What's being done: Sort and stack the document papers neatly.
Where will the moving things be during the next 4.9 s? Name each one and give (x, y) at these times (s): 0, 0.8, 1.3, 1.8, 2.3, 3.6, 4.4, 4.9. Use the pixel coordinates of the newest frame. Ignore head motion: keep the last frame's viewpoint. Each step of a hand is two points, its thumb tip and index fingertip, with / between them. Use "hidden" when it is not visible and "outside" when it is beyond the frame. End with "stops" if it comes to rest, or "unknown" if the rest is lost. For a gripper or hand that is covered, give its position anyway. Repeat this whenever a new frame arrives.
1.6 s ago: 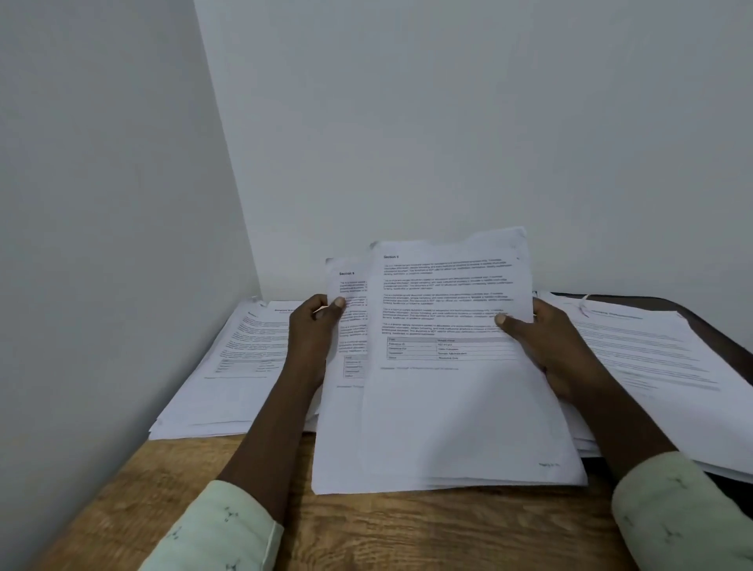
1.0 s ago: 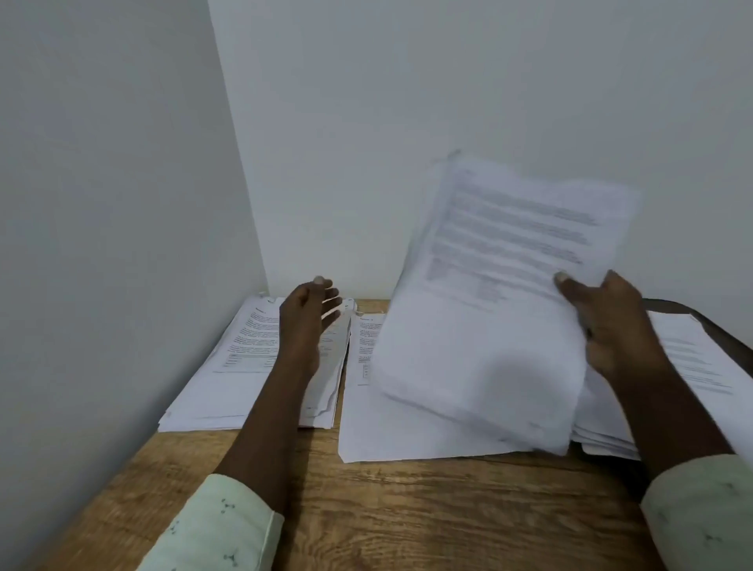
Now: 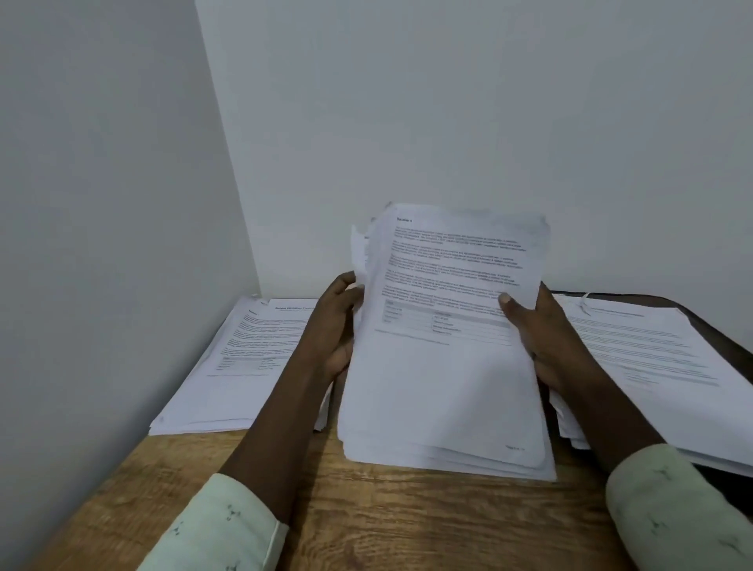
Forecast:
stack of printed section pages: (449, 336) (431, 271) (383, 281) (429, 368) (403, 443) hidden hidden hidden
Internship Documentation paper stack: (653, 371) (653, 371) (653, 371) (686, 380) (492, 392) (457, 292) (452, 275) (459, 284)
left hand: (372, 290)/(381, 281) (396, 279)/(383, 252) (348, 292)/(350, 277) (387, 368)/(401, 343) (400, 319)/(417, 334) (414, 259)/(408, 242) (405, 276)/(401, 259) (407, 299)/(410, 275)
right hand: (499, 293)/(502, 270) (464, 265)/(472, 244) (523, 311)/(564, 298) (560, 335)/(576, 343) (395, 373)/(399, 363) (503, 237)/(491, 227) (500, 257)/(495, 244) (527, 197)/(516, 197)

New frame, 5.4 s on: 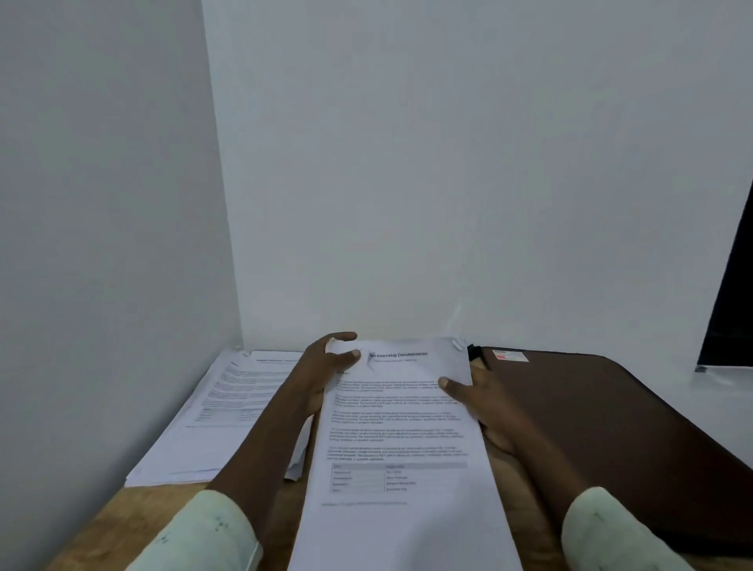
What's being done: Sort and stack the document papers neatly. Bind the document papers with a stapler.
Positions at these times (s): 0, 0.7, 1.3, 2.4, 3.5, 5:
Internship Documentation paper stack: (400, 441) (399, 462) (411, 479) (402, 479) stops
small metal stapler with blue tip: (455, 358) (455, 358) (455, 358) (447, 360) (476, 386) (469, 394)
left hand: (366, 357)/(361, 343) (365, 385)/(366, 373) (430, 382)/(422, 396) (425, 390)/(426, 400) (424, 376)/(420, 391) (425, 377)/(422, 388)
right hand: (432, 375)/(433, 372) (444, 372)/(439, 368) (439, 382)/(433, 376) (442, 365)/(455, 363) (462, 352)/(453, 378) (442, 387)/(449, 399)

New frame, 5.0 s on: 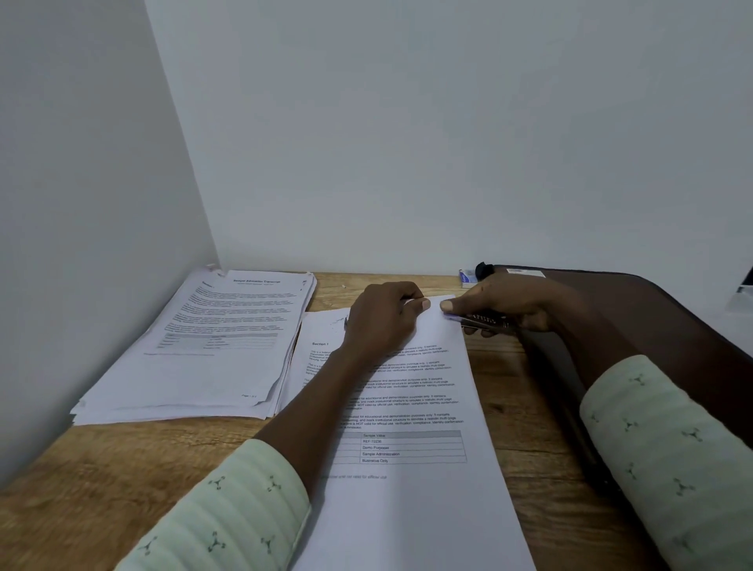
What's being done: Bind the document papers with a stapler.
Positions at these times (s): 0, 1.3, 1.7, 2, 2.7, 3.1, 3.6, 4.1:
Internship Documentation paper stack: (394, 412) (392, 423) (391, 417) (394, 413) (449, 407) (490, 330) (361, 290) (334, 286)
Education Transcript paper stack: (214, 338) (214, 338) (214, 338) (214, 338) (214, 338) (214, 338) (214, 338) (232, 345)
small metal stapler with blue tip: (476, 318) (449, 316) (483, 322) (480, 331) hidden hidden hidden (499, 327)
left hand: (424, 299)/(421, 311) (434, 308)/(430, 310) (428, 319)/(425, 316) (431, 305)/(430, 309) (415, 263)/(415, 222) (409, 304)/(395, 292) (196, 297)/(176, 283) (204, 321)/(167, 315)
right hand: (445, 311)/(452, 323) (425, 321)/(440, 330) (459, 322)/(474, 319) (453, 323)/(455, 313) (485, 281)/(481, 287) (555, 249)/(545, 251) (427, 287)/(424, 285) (403, 300)/(397, 293)

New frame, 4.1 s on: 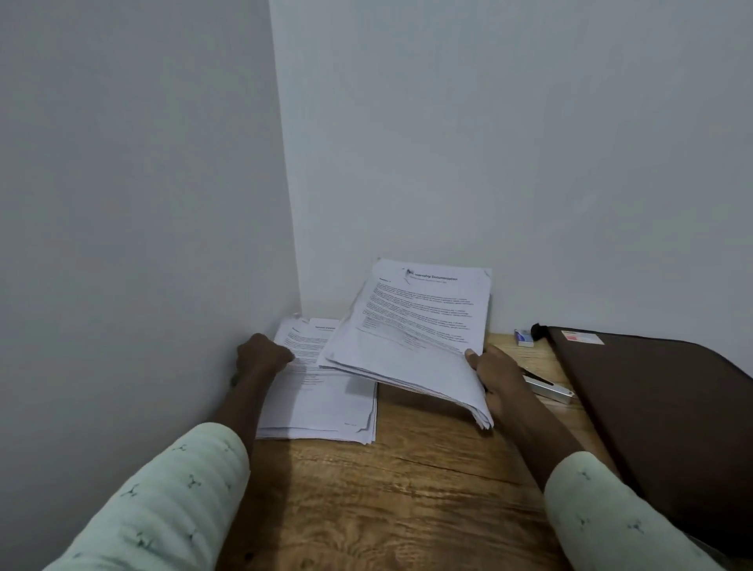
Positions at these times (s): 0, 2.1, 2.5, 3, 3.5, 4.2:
Internship Documentation paper stack: (418, 336) (305, 359) stops
Education Transcript paper stack: (315, 383) (440, 430) (466, 348) (491, 291) (500, 285) (486, 314)
left hand: (296, 360)/(266, 353) (417, 369)/(405, 350) (419, 320)/(417, 305) (443, 250)/(443, 236) (454, 236)/(449, 223) (450, 295)/(446, 278)
right hand: (468, 352)/(462, 346) (351, 304)/(372, 303) (503, 284)/(552, 277) (528, 260)/(523, 246) (544, 244)/(543, 235) (527, 275)/(522, 270)

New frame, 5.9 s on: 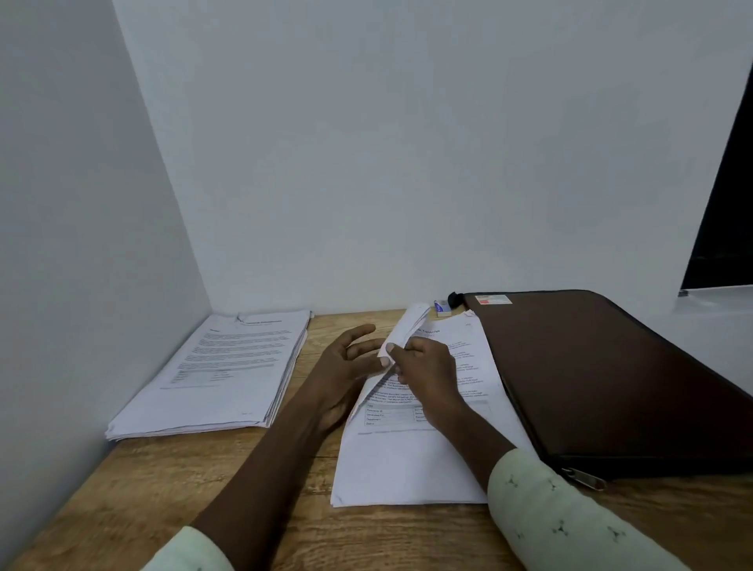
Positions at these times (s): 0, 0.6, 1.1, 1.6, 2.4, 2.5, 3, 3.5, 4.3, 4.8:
left hand: (391, 366)/(380, 330) (365, 360)/(371, 337) (400, 366)/(407, 321) (401, 373)/(389, 320) (387, 366)/(395, 334) (387, 367)/(397, 333) (371, 361)/(379, 337) (398, 361)/(399, 330) (367, 360)/(377, 336) (397, 374)/(375, 323)
right hand: (386, 343)/(391, 357) (398, 341)/(437, 309) (388, 325)/(389, 332) (397, 340)/(397, 349) (412, 333)/(415, 322) (404, 323)/(398, 349) (406, 325)/(409, 342) (400, 325)/(393, 337) (406, 337)/(430, 307) (394, 337)/(398, 346)

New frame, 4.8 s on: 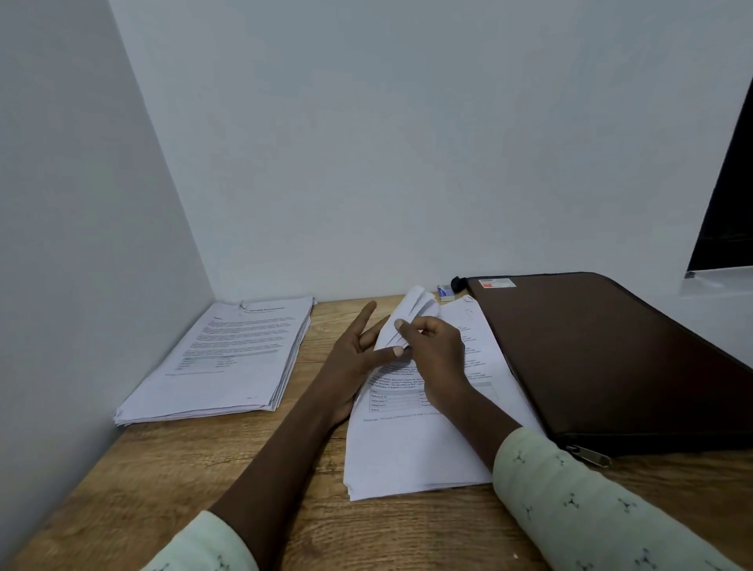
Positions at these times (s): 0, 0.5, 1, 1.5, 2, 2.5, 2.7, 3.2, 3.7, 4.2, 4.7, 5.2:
Education Transcript paper stack: (432, 394) (432, 394) (433, 394) (433, 396) (433, 394) (372, 208) (370, 254) (378, 329) (385, 396) (390, 407) stops
small metal stapler with blue tip: hidden hidden hidden hidden hidden (474, 332) (474, 332) (474, 332) (474, 332) (474, 332) (453, 317) (453, 331)
left hand: (401, 356)/(378, 306) (362, 348)/(366, 317) (370, 340)/(371, 316) (358, 346)/(359, 318) (386, 351)/(389, 334) (311, 205)/(314, 181) (316, 232)/(315, 213) (336, 268)/(313, 242) (411, 288)/(406, 285) (408, 320)/(409, 321) (410, 322)/(412, 322) (412, 325)/(417, 323)
right hand: (397, 320)/(401, 329) (405, 312)/(410, 335) (400, 317)/(410, 320) (415, 317)/(409, 322) (405, 317)/(411, 293) (431, 216)/(428, 197) (424, 239)/(422, 219) (418, 268)/(413, 261) (409, 344)/(407, 339) (460, 313)/(470, 305) (444, 318)/(456, 314) (438, 325)/(432, 316)

